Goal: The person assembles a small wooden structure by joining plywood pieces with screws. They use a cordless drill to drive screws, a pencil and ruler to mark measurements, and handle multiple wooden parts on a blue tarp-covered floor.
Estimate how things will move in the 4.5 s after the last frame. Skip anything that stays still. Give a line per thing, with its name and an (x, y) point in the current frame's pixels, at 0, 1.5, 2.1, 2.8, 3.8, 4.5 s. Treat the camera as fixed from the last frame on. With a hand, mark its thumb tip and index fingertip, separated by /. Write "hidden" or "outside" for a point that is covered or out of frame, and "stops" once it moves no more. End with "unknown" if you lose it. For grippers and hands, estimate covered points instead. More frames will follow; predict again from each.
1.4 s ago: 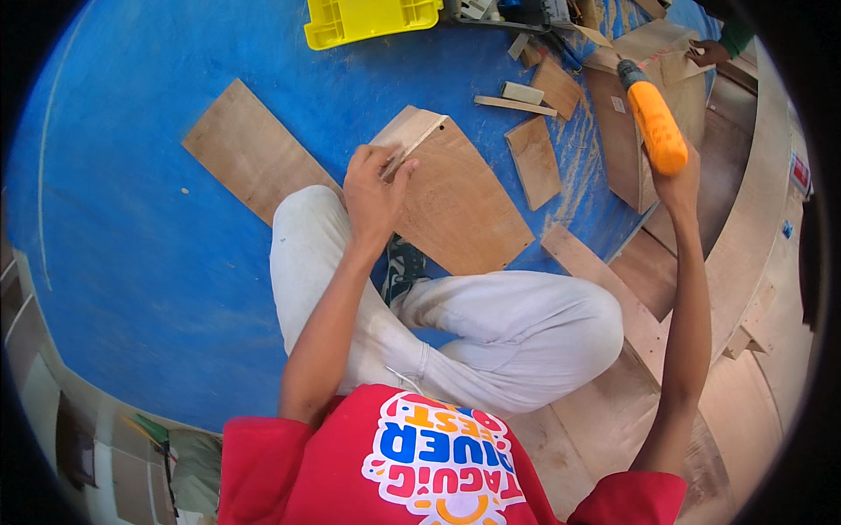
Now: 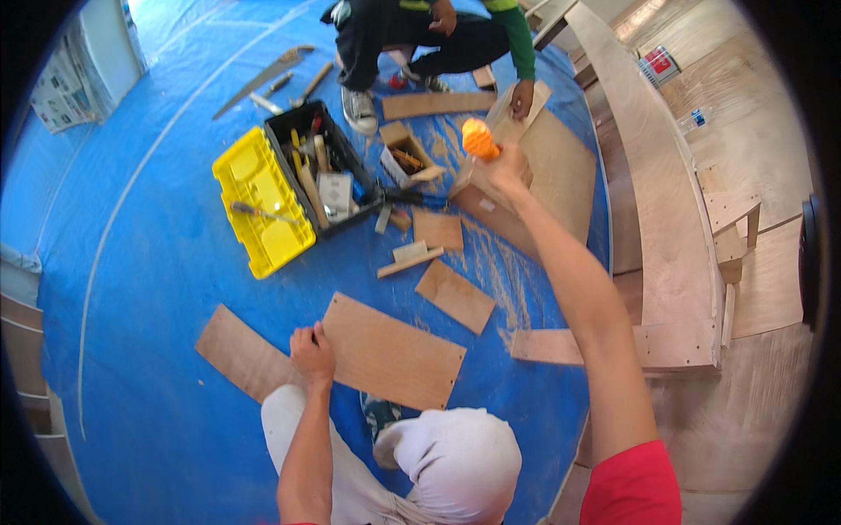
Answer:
orange cordless drill: (480, 140) (528, 136) hidden hidden hidden hidden
U-shaped plywood assembly: (392, 352) (379, 352) (404, 335) (361, 369) (254, 460) (223, 443)
rectangular plywood panel: (247, 357) (247, 357) (247, 357) (247, 357) (247, 357) (256, 379)
left hand: (318, 324)/(316, 334) (326, 379)/(314, 332) (317, 333)/(310, 331) (291, 376)/(285, 375) (248, 524)/(244, 519) (246, 497)/(243, 491)
right hand: (476, 159)/(489, 155) (520, 117)/(525, 108) (460, 363)/(485, 337) (443, 361)/(436, 336) (317, 335)/(324, 315) (292, 397)/(295, 376)

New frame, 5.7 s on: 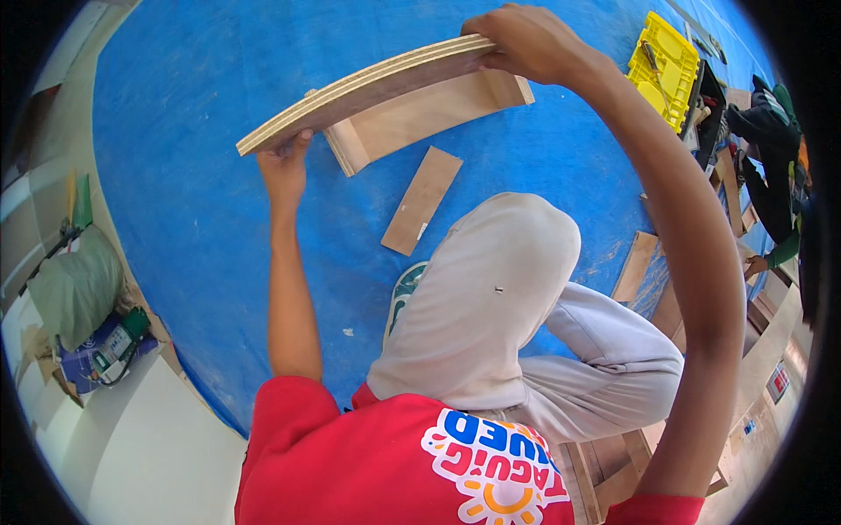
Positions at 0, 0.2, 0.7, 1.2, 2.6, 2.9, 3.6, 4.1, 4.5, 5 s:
rectangular plywood panel: (368, 89) (376, 79) (393, 70) (351, 83) (321, 115) (335, 110) (387, 72) (380, 60) (383, 60) (370, 61)
left hand: (292, 133)/(286, 123) (304, 127)/(293, 120) (299, 131)/(286, 122) (277, 139)/(262, 130) (267, 167)/(256, 157) (272, 162)/(262, 156) (302, 139)/(281, 127) (296, 136)/(276, 116) stops
right hand: (489, 51)/(481, 43) (498, 39)/(492, 32) (617, 90)/(622, 61) (654, 179)/(653, 175) unknown

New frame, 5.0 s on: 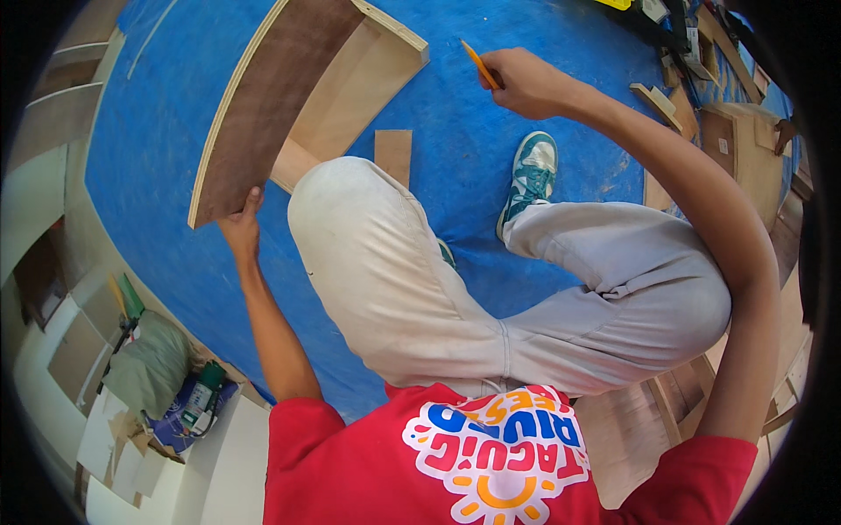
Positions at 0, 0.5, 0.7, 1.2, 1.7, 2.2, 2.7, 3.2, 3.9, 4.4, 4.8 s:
rectangular plywood panel: (267, 102) (276, 104) (286, 105) (300, 106) (239, 103) (341, 67) (412, 68) (421, 124) (372, 128) (365, 116) (357, 116)
orange pencil: (480, 66) (483, 63) (471, 72) (469, 73) (479, 59) outside (509, 86) (492, 117) (434, 99) (419, 87) (414, 80)
left hand: (255, 187)/(230, 178) (253, 188)/(234, 180) (257, 186)/(239, 179) (257, 189)/(243, 182) (197, 150)/(189, 146) (332, 12)/outside (382, 114)/(358, 46) (370, 151)/(366, 129) (332, 188)/(324, 167) (326, 180)/(317, 165) (322, 176)/(311, 163)
right hand: (499, 91)/(495, 88) (499, 90)/(497, 86) (489, 97)/(484, 92) (488, 99)/(480, 91) (494, 84)/(490, 79) (398, 39)/outside (482, 61)/(473, 52) (484, 98)/(469, 95) (427, 80)/(409, 84) (376, 84)/(402, 88) (365, 82)/(398, 84)

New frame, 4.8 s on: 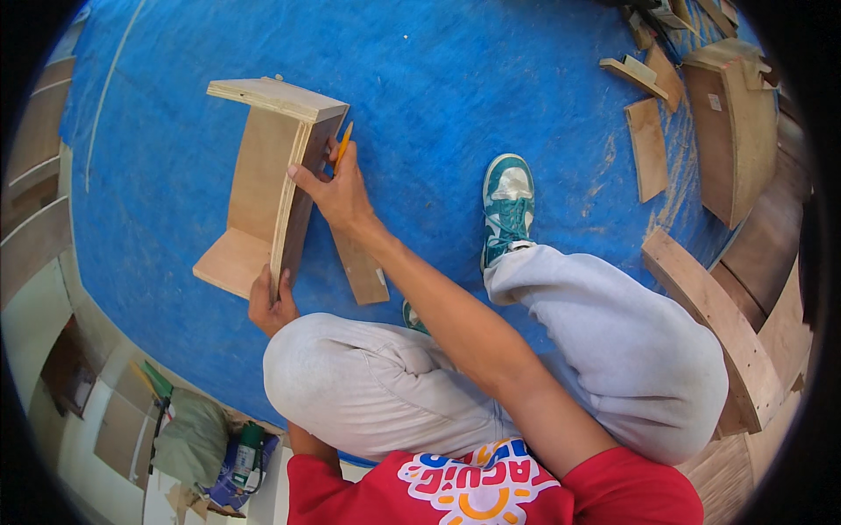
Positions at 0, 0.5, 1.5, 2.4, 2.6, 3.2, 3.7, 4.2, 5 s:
rectangular plywood panel: (296, 203) (299, 207) (297, 228) (306, 201) (305, 202) (305, 211) stops
orange pencil: (343, 144) (350, 144) (222, 140) hidden hidden (286, 228) stops
left hand: (284, 273)/(268, 264) (281, 281)/(253, 271) (300, 276)/(263, 276) (303, 289)/(268, 286) stops
right hand: (288, 170)/(329, 151) (300, 162)/(335, 150) (268, 169)/(251, 139) (291, 247)/(293, 242) (287, 253)/(289, 249) (283, 234)/(290, 225) (292, 231)/(288, 222) (294, 228)/(290, 223) (297, 226)/(293, 222)

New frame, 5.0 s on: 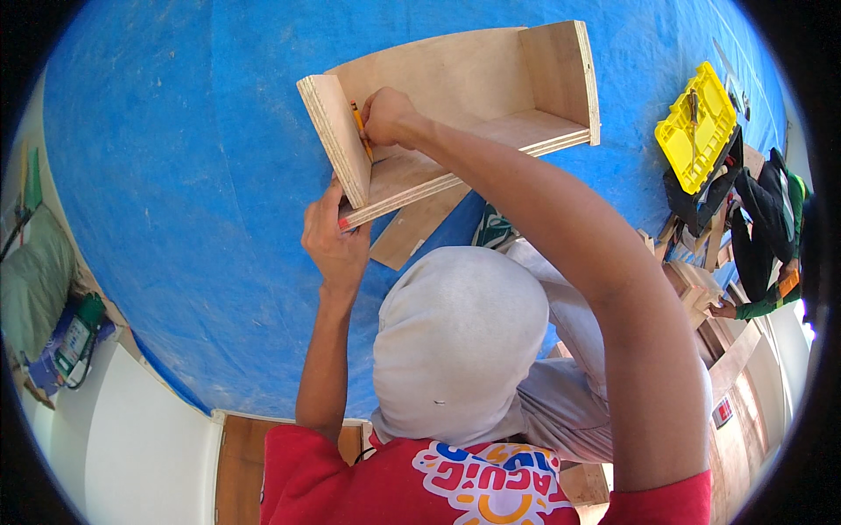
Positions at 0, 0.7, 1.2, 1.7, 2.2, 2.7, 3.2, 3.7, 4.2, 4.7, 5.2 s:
rectangular plywood panel: (467, 155) (466, 154) (465, 155) (467, 155) (459, 171) (445, 188) (452, 188) (452, 187) (484, 203) (625, 221) (748, 313)
orange pencil: (361, 131) (362, 131) (361, 131) (359, 132) (346, 151) (559, 185) (547, 195) (550, 188) (590, 220) hidden hidden
left hand: (369, 204)/(340, 174) (368, 204)/(341, 174) (370, 204)/(341, 174) (370, 204)/(341, 174) (372, 201)/(346, 181) (387, 252)/(385, 247) (385, 251)/(383, 245) (389, 250)/(357, 212) (395, 238)/(397, 224) (571, 184)/(568, 161) unknown
right hand: (369, 134)/(368, 128) (366, 135)/(367, 127) (368, 134)/(367, 127) (368, 139)/(367, 132) (369, 148)/(377, 130) (560, 196)/(556, 175) (566, 205)/(546, 181) (567, 205)/(551, 183) (598, 232)/(594, 213) (611, 312)/(616, 308) (615, 367)/(608, 356)

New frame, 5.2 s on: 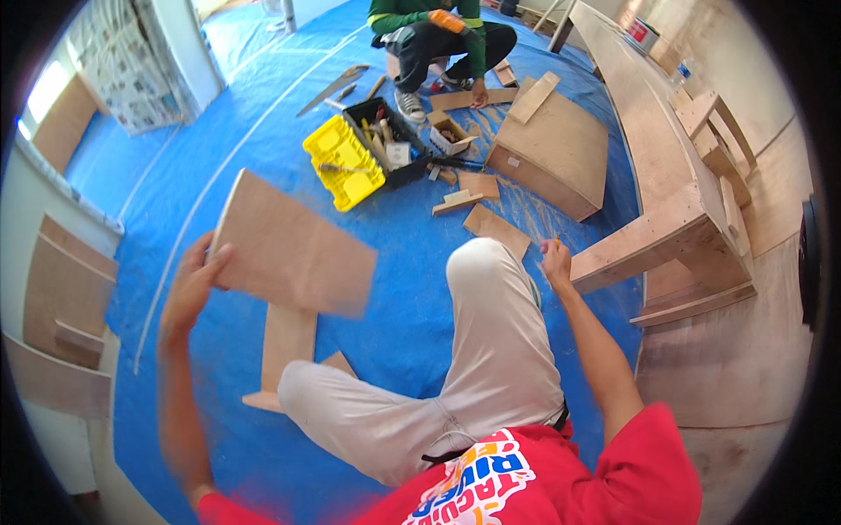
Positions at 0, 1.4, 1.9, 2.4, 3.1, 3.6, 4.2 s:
rectangular plywood panel: (292, 247) (395, 94) (416, 216) (412, 275) (406, 294) (408, 291) (408, 287)
orange pencil: hidden hidden hidden (479, 158) (458, 205) (459, 202) (446, 209)
metal try square: hidden (431, 179) (439, 177) (443, 155) (421, 215) (426, 218) (415, 237)
left hand: (229, 250)/(231, 241) outside/(262, 16) (418, 186)/(401, 197) (406, 232)/(402, 245) (380, 299)/(373, 307) (377, 286)/(374, 300) (371, 273)/(360, 277)
right hand: (547, 238)/(541, 245) (437, 177)/(445, 183) (439, 185)/(448, 182) (473, 177)/(478, 162) (449, 222)/(453, 210) (450, 219)/(456, 207) (445, 225)/(445, 213)

